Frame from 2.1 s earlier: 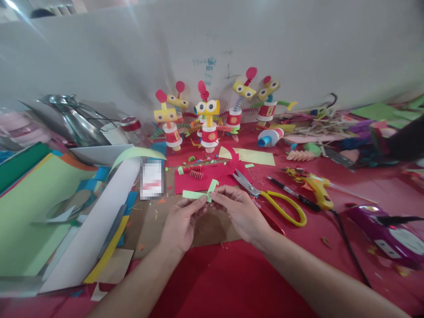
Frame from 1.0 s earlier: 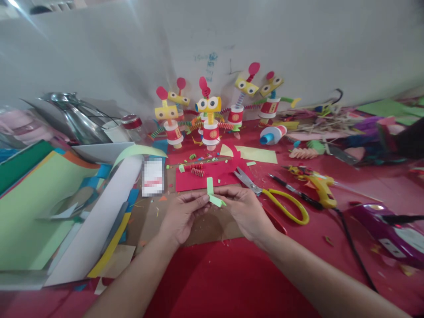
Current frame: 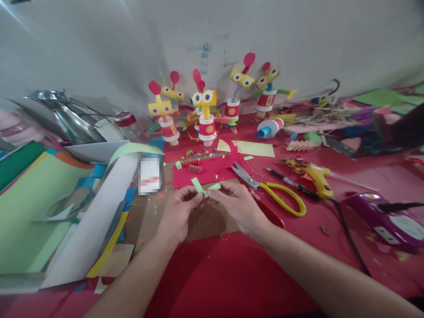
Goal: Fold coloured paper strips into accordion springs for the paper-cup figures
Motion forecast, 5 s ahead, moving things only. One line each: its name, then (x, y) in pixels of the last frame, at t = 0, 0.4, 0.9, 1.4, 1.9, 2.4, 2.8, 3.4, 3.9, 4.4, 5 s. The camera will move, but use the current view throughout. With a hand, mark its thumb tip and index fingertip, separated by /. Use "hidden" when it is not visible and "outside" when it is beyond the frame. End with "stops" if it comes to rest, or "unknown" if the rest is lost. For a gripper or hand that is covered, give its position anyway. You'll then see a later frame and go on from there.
left hand: (207, 194)/(204, 193) (203, 192)/(199, 192) (203, 191)/(203, 189) (203, 193)/(200, 192) (204, 191)/(203, 190) (201, 190)/(199, 190) (198, 191)/(195, 187) (202, 196)/(199, 189) (203, 194)/(200, 187) (205, 193)/(201, 187) (206, 192)/(203, 190)
right hand: (208, 189)/(208, 196) (208, 197)/(204, 195) (206, 194)/(205, 194) (207, 194)/(207, 195) (209, 189)/(211, 191) (204, 195)/(200, 189) (211, 187)/(211, 190) (208, 191)/(207, 192) (208, 192)/(205, 187) (206, 195)/(202, 190) (208, 193)/(207, 192)

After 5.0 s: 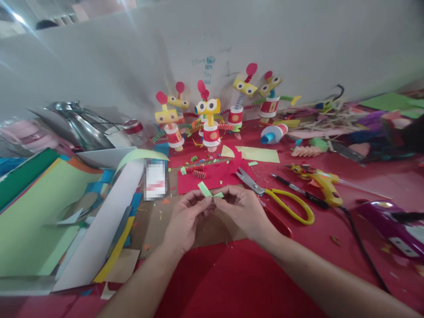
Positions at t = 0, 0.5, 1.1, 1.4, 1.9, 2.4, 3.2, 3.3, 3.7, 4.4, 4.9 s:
right hand: (214, 199)/(212, 198) (218, 191)/(217, 202) (213, 199)/(215, 204) (214, 196)/(216, 199) (212, 202)/(209, 200) (212, 202)/(207, 191) (214, 196)/(211, 198) (214, 196)/(212, 198) (214, 199)/(214, 201) (213, 196)/(213, 198) (213, 195)/(215, 198)

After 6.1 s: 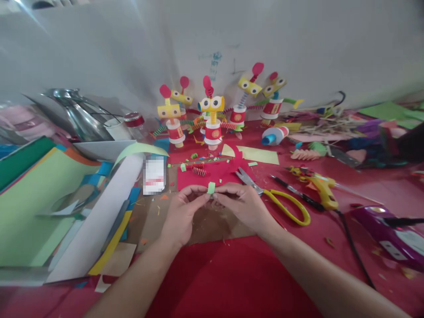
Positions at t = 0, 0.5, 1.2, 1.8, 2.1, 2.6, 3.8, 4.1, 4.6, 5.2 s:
light green folded paper strips: (211, 189) (209, 188) (202, 189) (173, 178) (175, 174) (182, 179) (184, 180) (186, 181) (191, 181) (190, 180)
scissors with yellow and red handles: (268, 194) (268, 194) (268, 194) (262, 197) (264, 201) (233, 227) (216, 238) (218, 241) (251, 212) (229, 191)
yellow hot glue gun: (320, 185) (320, 185) (320, 185) (320, 185) (320, 185) (320, 185) (320, 185) (320, 185) (320, 185) (312, 177)
left hand: (210, 195)/(207, 190) (210, 194)/(207, 187) (206, 192)/(204, 194) (179, 183)/(178, 180) (180, 180)/(177, 179) (187, 182)/(184, 185) (189, 185)/(187, 188) (190, 185)/(186, 189) (191, 188)/(188, 186) (189, 186)/(186, 183)
right hand: (214, 195)/(208, 195) (213, 196)/(214, 192) (224, 196)/(218, 194) (270, 214)/(266, 198) (277, 219)/(269, 199) (239, 242)/(240, 210) (235, 241)/(227, 218) (237, 244)/(228, 222) (256, 218)/(253, 207) (315, 187)/(323, 180)

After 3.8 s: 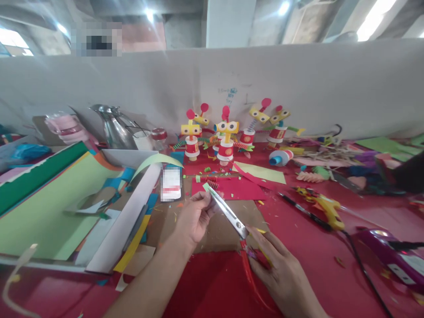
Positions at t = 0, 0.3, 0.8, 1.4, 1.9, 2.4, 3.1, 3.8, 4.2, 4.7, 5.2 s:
scissors with yellow and red handles: (245, 238) (248, 240) (270, 221) (251, 201) stops
yellow hot glue gun: (326, 206) (326, 206) (326, 206) (321, 198) (298, 201) (266, 214) (261, 222) (261, 225) (260, 223) (314, 199) (326, 205)
left hand: (211, 194)/(210, 196) (213, 194)/(210, 197) (213, 197)/(211, 194) (210, 195)/(208, 192) (209, 194)/(208, 191) (210, 195)/(209, 192) (214, 194)/(210, 192) (215, 193)/(211, 192) (215, 194)/(211, 193) (213, 192)/(209, 190) (210, 188)/(206, 185)
right hand: (254, 250)/(246, 228) (255, 253)/(246, 231) (271, 232)/(266, 221) (324, 207)/(331, 202) (289, 212)/(283, 207) (258, 230)/(251, 220) (257, 234)/(254, 229) (257, 236)/(252, 221) (256, 236)/(254, 224) (299, 205)/(301, 215) (325, 201)/(331, 206)

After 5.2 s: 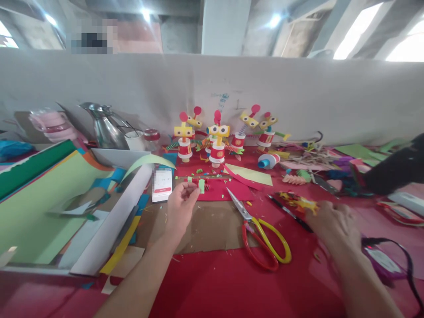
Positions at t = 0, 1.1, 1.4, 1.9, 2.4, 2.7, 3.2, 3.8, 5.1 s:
light green folded paper strips: (201, 186) (217, 204) (220, 214) (220, 217) (217, 201) (216, 200) (220, 203) (218, 204) (217, 200)
left hand: (199, 189)/(195, 186) (209, 208)/(212, 205) (213, 215)/(213, 218) (214, 218)/(215, 217) (216, 202)/(211, 198) (214, 201)/(210, 200) (218, 203)/(217, 203) (213, 203)/(211, 202) (217, 203)/(211, 197)
right hand: (304, 201)/(309, 206) (228, 205)/(219, 202) (233, 200)/(225, 199) (233, 200)/(225, 199) (220, 207)/(216, 202) (227, 199)/(225, 203) (221, 204)/(220, 203) (222, 209)/(221, 204) (222, 203)/(222, 202)

